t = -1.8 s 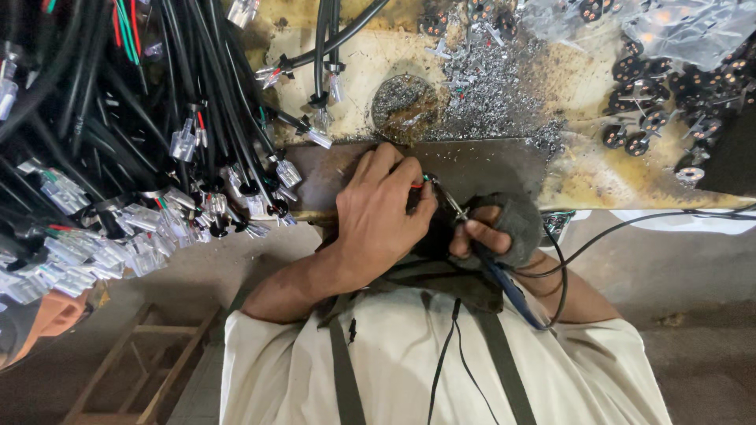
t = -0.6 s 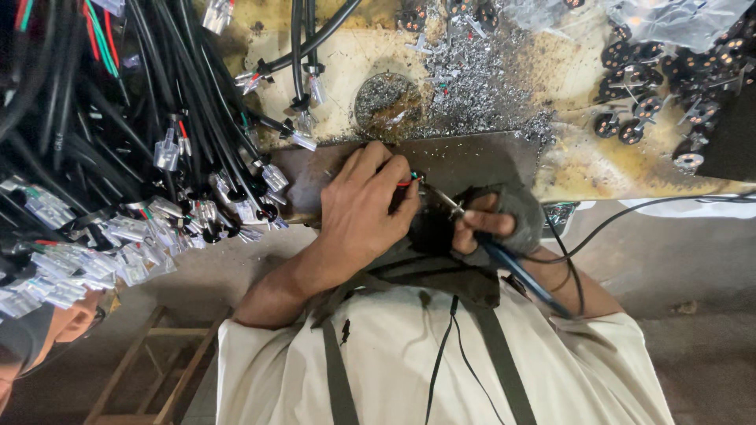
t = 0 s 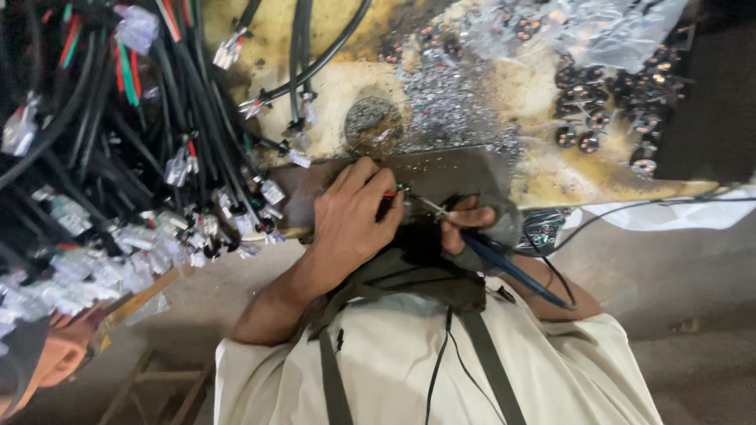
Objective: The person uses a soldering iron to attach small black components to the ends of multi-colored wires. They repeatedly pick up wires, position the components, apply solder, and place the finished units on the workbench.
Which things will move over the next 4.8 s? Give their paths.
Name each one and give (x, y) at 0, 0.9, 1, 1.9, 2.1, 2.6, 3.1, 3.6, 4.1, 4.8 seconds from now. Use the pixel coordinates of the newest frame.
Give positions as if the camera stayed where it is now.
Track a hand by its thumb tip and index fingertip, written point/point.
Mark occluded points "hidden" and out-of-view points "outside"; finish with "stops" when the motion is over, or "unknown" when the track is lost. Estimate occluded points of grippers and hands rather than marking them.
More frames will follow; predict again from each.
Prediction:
blue soldering iron: (484, 250) (502, 190) (506, 183) (502, 208) (531, 170) (470, 198) (457, 193) (443, 196) (491, 195) (492, 191)
black cable with colored wires and clear connector: (390, 195) (393, 179) (391, 177) (408, 180) (418, 177) (409, 176) (342, 103) (268, 34) stops
black cable with colored wires and clear connector: hidden hidden hidden hidden hidden hidden hidden (196, 127) (420, 199) (406, 191)
small round black component: (403, 188) (403, 188) (403, 188) (403, 188) (403, 188) (419, 177) (440, 133) hidden hidden hidden
small round black component: hidden hidden hidden (455, 163) (473, 157) (434, 181) (432, 167) (426, 174) (422, 190) (422, 190)
left hand: (397, 195)/(385, 192) (400, 185)/(388, 182) (400, 181)/(388, 178) (413, 182)/(402, 177) (421, 183)/(413, 176) (418, 184)/(407, 178) (311, 153)/(299, 132) (194, 138)/(186, 154) (413, 221)/(407, 206) (412, 191)/(411, 183)
right hand: (442, 225)/(448, 221) (533, 147)/(504, 149) (512, 146)/(496, 151) (495, 174)/(486, 148) (478, 153)/(521, 117) (429, 182)/(458, 155) (410, 175)/(444, 153) (402, 179)/(432, 162) (448, 171)/(482, 156) (433, 180)/(472, 153)

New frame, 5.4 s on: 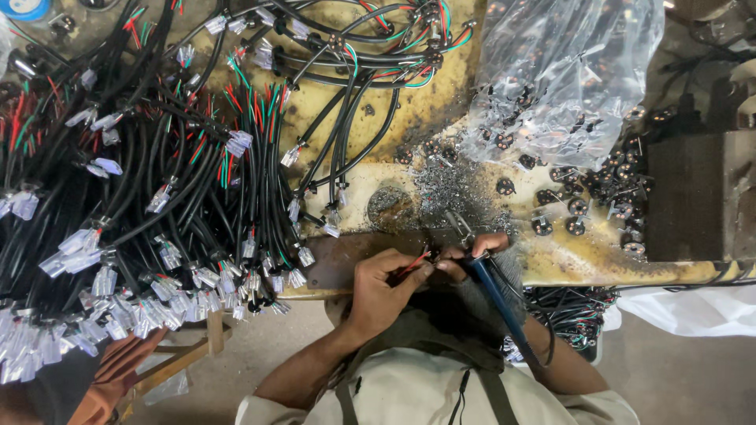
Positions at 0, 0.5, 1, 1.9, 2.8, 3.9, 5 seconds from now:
blue soldering iron: (488, 283) (483, 287) (478, 294) (498, 337) (512, 314) (494, 291) (468, 297)
black cable with colored wires and clear connector: (404, 270) (376, 245) (395, 268) (409, 271) (411, 268) (405, 272) (395, 276)
small round black component: (431, 251) (431, 251) (431, 251) (431, 251) (431, 251) (424, 255) (416, 262)
left hand: (426, 269)/(422, 262) (391, 245)/(384, 241) (416, 271)/(407, 266) (427, 272)/(420, 267) (429, 269)/(420, 267) (419, 270)/(415, 261) (405, 265)/(401, 267)
right hand: (444, 260)/(476, 248) (438, 266)/(465, 252) (438, 282)/(465, 249) (479, 291)/(481, 295) (471, 294)/(483, 290) (442, 260)/(473, 249) (427, 278)/(450, 265)

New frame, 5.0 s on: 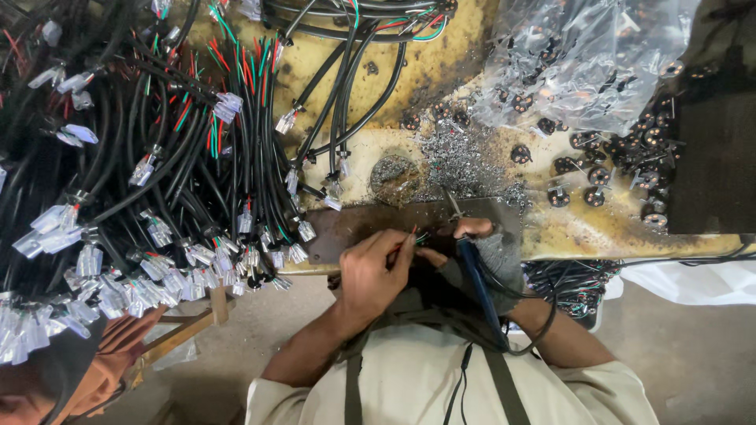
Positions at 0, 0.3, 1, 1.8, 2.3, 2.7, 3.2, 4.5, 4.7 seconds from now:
blue soldering iron: (475, 269) (475, 268) (489, 304) (526, 289) (498, 311) (506, 300) (494, 300) (579, 255) (524, 258)
black cable with colored wires and clear connector: (399, 249) (403, 259) (412, 246) (416, 246) (416, 249) (415, 247) (414, 249) (418, 243) (420, 245)
small round black component: hidden hidden hidden hidden hidden hidden hidden (504, 206) (486, 214)
left hand: (410, 237)/(406, 239) (425, 257)/(427, 253) (429, 242)/(417, 244) stops
right hand: (432, 250)/(456, 237) (433, 254)/(456, 235) (463, 269)/(477, 260) (478, 266)/(489, 263) (478, 267)/(483, 272) (479, 265)/(488, 263) (458, 274)/(478, 260) (556, 206)/(579, 197) (493, 225)/(512, 215)

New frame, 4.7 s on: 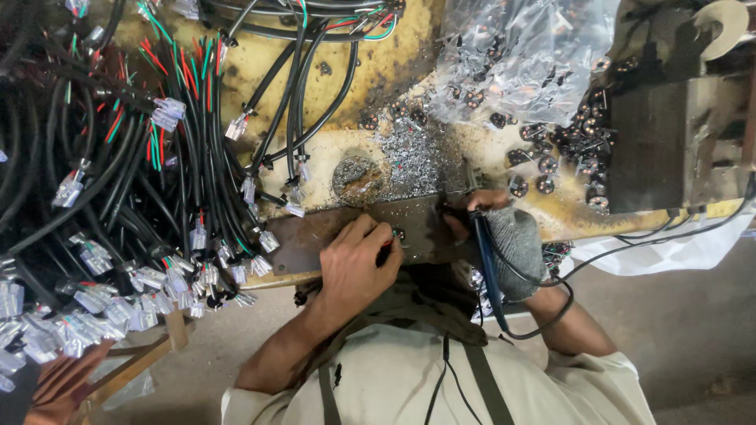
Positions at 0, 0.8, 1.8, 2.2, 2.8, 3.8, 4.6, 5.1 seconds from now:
blue soldering iron: (486, 248) (446, 251) (450, 244) (455, 248) (452, 246) (487, 245) (476, 246) (465, 258)
black cable with colored wires and clear connector: (385, 244) (345, 239) hidden hidden hidden hidden hidden hidden
black cable with colored wires and clear connector: hidden hidden hidden hidden hidden (415, 255) (398, 251) (370, 255)
bunch of black cables with soldered ends: (307, 31) (307, 31) (297, 7) hidden hidden outside outside hidden
small round black component: (446, 209) (410, 219) (408, 217) (406, 217) (406, 217) (393, 225) stops
left hand: (396, 240)/(387, 241) (368, 242)/(324, 177) (288, 87)/(280, 37) unknown
right hand: (454, 219)/(471, 208) (421, 230)/(426, 224) (437, 212)/(429, 210) (429, 221)/(446, 213) (457, 206)/(446, 210) (440, 222)/(470, 208) (423, 232)/(451, 209) (417, 239)/(439, 226)

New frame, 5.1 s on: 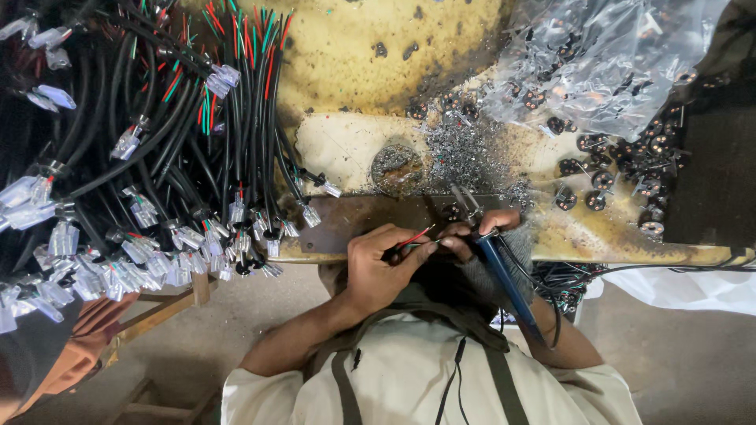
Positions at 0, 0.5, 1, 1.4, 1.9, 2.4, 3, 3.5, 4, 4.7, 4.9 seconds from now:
blue soldering iron: (496, 264) (504, 271) (484, 273) (485, 310) (486, 305) (505, 299) (513, 278) (490, 261) (501, 262) (492, 262) (491, 263)
black cable with colored wires and clear connector: (399, 247) (377, 206) (396, 241) (408, 235) (411, 232) (415, 233) (415, 231) (412, 229) (413, 231) (405, 241) (392, 219)
small round black component: (451, 214) (451, 214) (451, 214) (451, 214) (451, 214) (451, 214) (451, 214) (428, 221) (433, 219) (427, 240) (408, 219)
left hand: (430, 247)/(421, 238) (385, 207)/(381, 201) (418, 237)/(415, 230) (422, 234)/(415, 228) (424, 236)/(416, 228) (427, 237)/(416, 230) (424, 234)/(415, 229) (424, 237)/(413, 225) (421, 231)/(420, 219) (415, 231)/(414, 226) (388, 203)/(383, 209)
right hand: (448, 238)/(473, 227) (453, 238)/(484, 223) (441, 253)/(467, 229) (468, 269)/(469, 274) (467, 264)/(477, 265) (475, 259)/(484, 260) (473, 257)/(492, 243) (432, 229)/(452, 225) (446, 226)/(466, 221) (436, 230)/(470, 215) (434, 232)/(468, 215)

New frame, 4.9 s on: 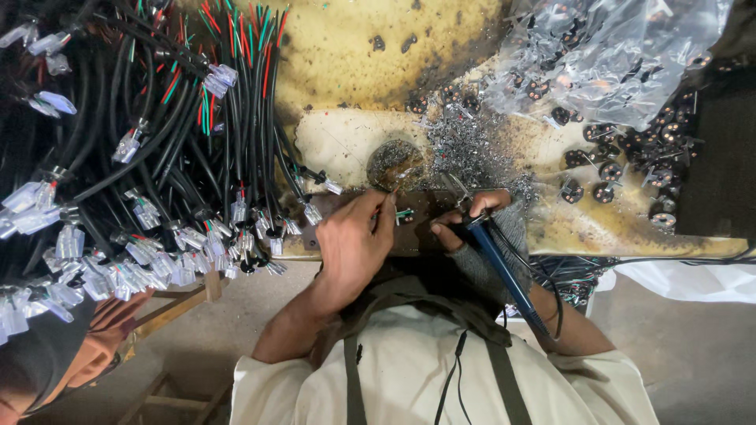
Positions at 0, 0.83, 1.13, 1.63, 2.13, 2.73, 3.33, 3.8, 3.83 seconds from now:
blue soldering iron: (496, 257) (472, 267) (477, 266) (502, 292) (510, 297) (510, 303) (494, 299) (502, 295) (504, 293)
black cable with colored wires and clear connector: (395, 215) (412, 237) (398, 242) (410, 241) stops
small round black component: (409, 215) (426, 224) stops
left hand: (391, 198)/(386, 204) (419, 236)/(419, 232) (414, 242)/(408, 238) (422, 237)/(411, 238) stops
right hand: (438, 227)/(472, 209) (447, 239)/(453, 241) (439, 244)/(451, 239) (468, 260)/(475, 260) (470, 255)/(482, 260) (473, 272)/(481, 268) (469, 263)/(481, 261) (483, 261)/(493, 262) (482, 260)/(492, 260)

